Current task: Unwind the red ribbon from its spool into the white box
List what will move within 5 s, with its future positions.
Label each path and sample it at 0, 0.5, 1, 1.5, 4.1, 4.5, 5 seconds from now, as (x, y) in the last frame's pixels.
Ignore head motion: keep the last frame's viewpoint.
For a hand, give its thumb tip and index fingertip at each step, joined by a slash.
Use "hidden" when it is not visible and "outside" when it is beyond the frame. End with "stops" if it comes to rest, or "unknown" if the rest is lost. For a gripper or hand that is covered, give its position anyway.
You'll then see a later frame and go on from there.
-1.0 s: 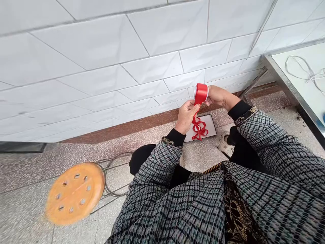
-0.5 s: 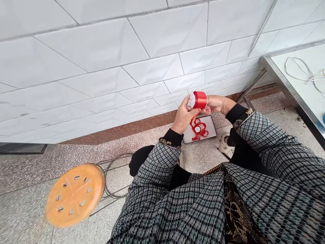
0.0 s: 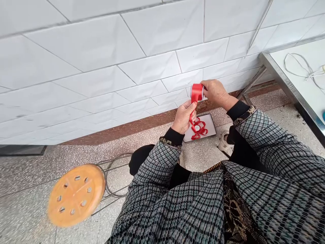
spool of red ribbon: (197, 92) (198, 89) (201, 86) (201, 88) (197, 92) (197, 99) (195, 99)
left hand: (200, 100)/(197, 105) (197, 102)/(197, 114) (197, 102)/(201, 110) (200, 103)/(200, 108) (197, 99)/(198, 108) (203, 105)/(196, 101) (199, 102)/(194, 107)

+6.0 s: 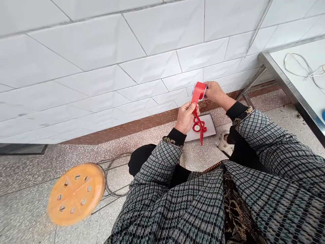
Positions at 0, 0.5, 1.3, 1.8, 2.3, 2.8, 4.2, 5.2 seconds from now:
spool of red ribbon: (200, 90) (201, 90) (201, 94) (200, 99) (196, 97) (202, 91) (200, 93) (199, 99)
left hand: (199, 99)/(196, 107) (198, 101)/(198, 106) (201, 105)/(192, 111) (203, 107)/(194, 92) (199, 103)/(195, 101) (197, 102)/(189, 111) (200, 104)/(202, 110) (202, 108)/(194, 92)
right hand: (202, 92)/(198, 94) (206, 91)/(201, 92) (194, 97)/(198, 98) (188, 100)/(194, 104) (198, 95)/(193, 90) (207, 88)/(202, 88) (197, 96)/(197, 96) (187, 102)/(192, 107)

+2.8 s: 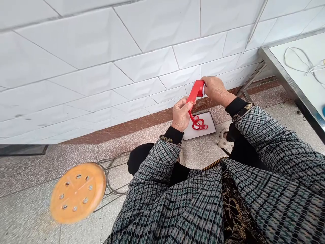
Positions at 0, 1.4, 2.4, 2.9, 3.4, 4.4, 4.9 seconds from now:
spool of red ribbon: (200, 88) (198, 90) (197, 97) (196, 96) (201, 89) hidden hidden
left hand: (194, 99)/(187, 109) (198, 102)/(200, 108) (200, 106)/(192, 90) (199, 104)/(194, 93) (200, 103)/(199, 107) (187, 139)/(182, 129) unknown
right hand: (205, 85)/(200, 85) (195, 93)/(195, 93) (185, 100)/(190, 105) (194, 95)/(192, 91) (205, 87)/(200, 87) unknown

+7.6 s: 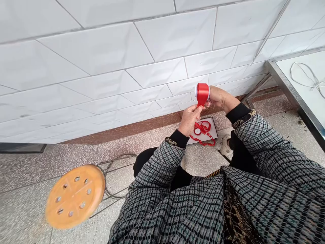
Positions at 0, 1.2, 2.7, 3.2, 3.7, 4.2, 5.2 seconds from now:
spool of red ribbon: (203, 92) (198, 97) (202, 97) (201, 99) (201, 96) (205, 91) (198, 99)
left hand: (205, 103)/(203, 108) (202, 104)/(198, 95) (204, 106)/(197, 96) (203, 108)/(196, 93) (203, 103)/(199, 99) (204, 105)/(202, 111) (202, 106)/(195, 95)
right hand: (195, 97)/(200, 99) (200, 96)/(195, 91) (195, 100)/(199, 101) (191, 106)/(196, 106) (205, 92)/(202, 91) (201, 94)/(202, 97) (198, 100)/(199, 99)

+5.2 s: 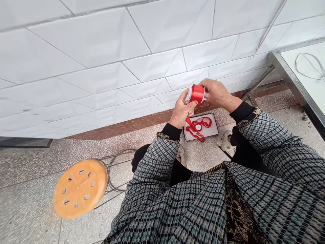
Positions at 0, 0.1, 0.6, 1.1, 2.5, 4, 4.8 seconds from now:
spool of red ribbon: (198, 94) (199, 95) (207, 83) (206, 87) (205, 86) (201, 88) (202, 88)
left hand: (201, 100)/(195, 89) (202, 99)/(196, 91) (202, 99)/(200, 105) (204, 101)/(201, 107) (203, 100)/(199, 106) (204, 98)/(199, 102) (204, 100)/(201, 106)
right hand: (197, 94)/(198, 93) (201, 92)/(199, 90) (211, 84)/(208, 86) (201, 89)/(204, 95) (209, 85)/(208, 89) (207, 85)/(205, 86) (199, 90)/(203, 95)

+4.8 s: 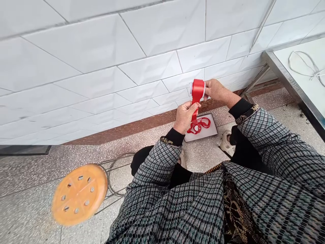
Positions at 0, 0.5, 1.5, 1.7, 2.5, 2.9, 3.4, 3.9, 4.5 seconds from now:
spool of red ribbon: (198, 89) (197, 95) (202, 88) (201, 90) (202, 89) (201, 94) (195, 96) (201, 86) (200, 91)
left hand: (201, 100)/(198, 107) (201, 102)/(194, 91) (202, 102)/(199, 107) (202, 101)/(200, 106) (200, 104)/(200, 108) (201, 102)/(195, 98) (199, 102)/(194, 95) (201, 99)/(198, 106) (203, 102)/(201, 108)
right hand: (196, 91)/(200, 96) (188, 100)/(198, 103) (201, 87)/(201, 91) (197, 91)/(200, 97) (205, 91)/(202, 95) (192, 98)/(198, 100) (192, 100)/(194, 102) (206, 84)/(205, 85) (201, 91)/(203, 99)

